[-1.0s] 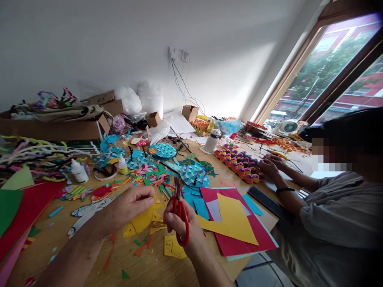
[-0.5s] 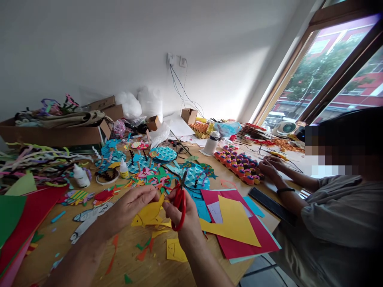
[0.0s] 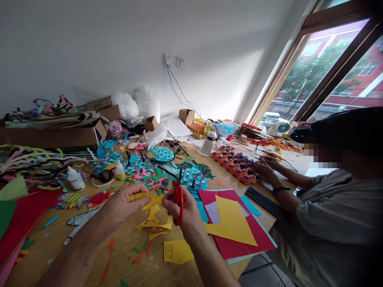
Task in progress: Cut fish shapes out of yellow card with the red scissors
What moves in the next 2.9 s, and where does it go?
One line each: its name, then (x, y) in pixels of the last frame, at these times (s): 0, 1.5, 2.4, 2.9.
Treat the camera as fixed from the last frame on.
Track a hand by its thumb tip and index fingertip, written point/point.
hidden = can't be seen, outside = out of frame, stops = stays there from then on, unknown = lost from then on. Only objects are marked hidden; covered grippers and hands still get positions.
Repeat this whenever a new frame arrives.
red scissors: (178, 196) (169, 227) stops
yellow fish cutout: (144, 199) (139, 184) stops
right hand: (163, 201)/(169, 198) (160, 224)/(169, 238) (156, 220)/(167, 238) (156, 220)/(163, 237)

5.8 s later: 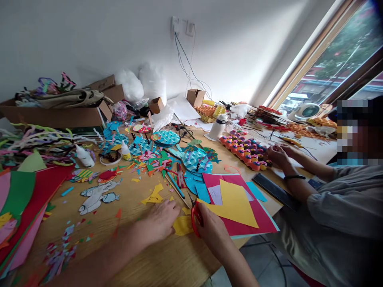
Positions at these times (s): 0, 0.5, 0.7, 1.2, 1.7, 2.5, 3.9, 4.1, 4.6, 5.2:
red scissors: (194, 215) (191, 220) (192, 216) (190, 175) (179, 163) (170, 163) (157, 194) (157, 193) (159, 196) (161, 198)
yellow card with fish outlines: (183, 226) (182, 224) (184, 214) (167, 177) (149, 158) (129, 152) (121, 157) (122, 157) (124, 155) (128, 156)
left hand: (172, 229)/(177, 218) (175, 230)/(182, 217) (175, 221)/(180, 222) (171, 178)/(175, 182) (157, 161)/(159, 160) (151, 159)/(149, 164) (147, 159)/(146, 169) (147, 160)/(147, 171) (150, 161)/(148, 169) (153, 162)/(150, 169)
right hand: (199, 221)/(194, 214) (196, 226)/(190, 219) (194, 221)/(191, 218) (173, 179)/(182, 174) (161, 167)/(169, 165) (154, 164)/(161, 164) (147, 182)/(150, 199) (149, 183)/(151, 200) (152, 185)/(155, 203) (153, 186)/(155, 204)

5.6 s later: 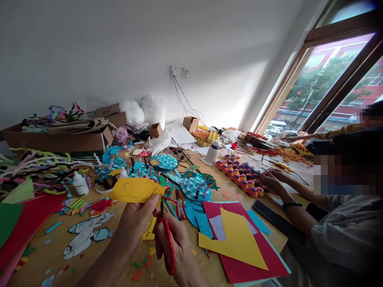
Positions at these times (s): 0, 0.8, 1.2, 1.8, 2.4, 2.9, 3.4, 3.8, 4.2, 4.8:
red scissors: (167, 234) (167, 234) (169, 236) (170, 236) (172, 236) stops
yellow card with fish outlines: (137, 190) (139, 189) (140, 189) (142, 190) (143, 190) (145, 191) (145, 191) (145, 191) (144, 191) (147, 192)
left hand: (158, 195)/(157, 203) (159, 195)/(156, 202) (160, 197)/(157, 204) (163, 198)/(160, 206) (162, 198)/(160, 206) (164, 199)/(162, 209) (164, 199)/(162, 207) (164, 199)/(161, 208) (161, 196)/(158, 208) (164, 199)/(164, 201)
right hand: (160, 220)/(159, 240) (159, 222)/(160, 244) (162, 223)/(160, 245) (164, 221)/(163, 245) (164, 223)/(161, 244) (167, 223)/(163, 245) (167, 224)/(165, 246) (166, 225)/(165, 248) (165, 226)/(164, 249) (166, 225)/(163, 245)

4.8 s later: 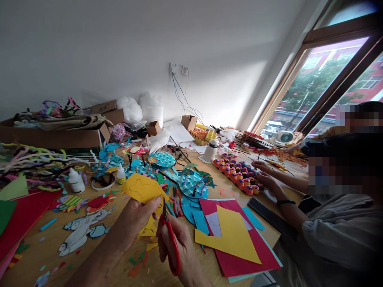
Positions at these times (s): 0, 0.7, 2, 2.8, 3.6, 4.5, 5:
right hand: (163, 222)/(160, 240) (164, 222)/(164, 246) stops

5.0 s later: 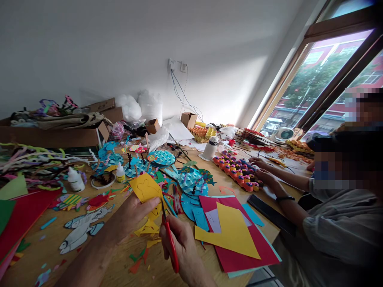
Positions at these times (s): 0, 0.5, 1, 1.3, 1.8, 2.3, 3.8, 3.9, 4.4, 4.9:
yellow card with fish outlines: (147, 191) (148, 192) (148, 193) (148, 193) (152, 195) (153, 196) (157, 201) (157, 201) (155, 199) (154, 199)
left hand: (161, 196)/(162, 196) (161, 197)/(162, 199) (161, 196)/(162, 199) (161, 195)/(162, 198) (164, 195)/(161, 198) (164, 196)/(163, 200) (167, 198)/(166, 207) (167, 198)/(166, 206) (167, 197)/(166, 201) (165, 197)/(166, 199)
right hand: (160, 225)/(164, 242) (161, 225)/(166, 244) (161, 225)/(166, 244) (161, 225)/(166, 244) (163, 220)/(160, 240) (165, 221)/(160, 241) (169, 222)/(158, 239) (166, 221)/(158, 239) stops

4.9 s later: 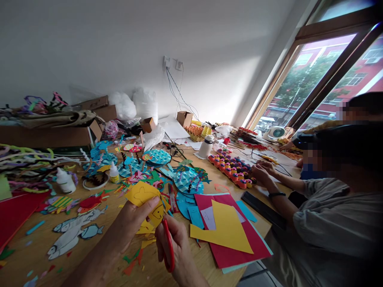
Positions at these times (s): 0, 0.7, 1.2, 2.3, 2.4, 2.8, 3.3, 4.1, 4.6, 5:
left hand: (159, 196)/(161, 199) (161, 199)/(161, 202) (160, 201)/(159, 203) (160, 202)/(160, 203) (160, 202)/(159, 203) (160, 200)/(160, 202) (160, 201)/(160, 204) (158, 203)/(158, 206) (160, 207)/(160, 208) (156, 203)/(156, 204)

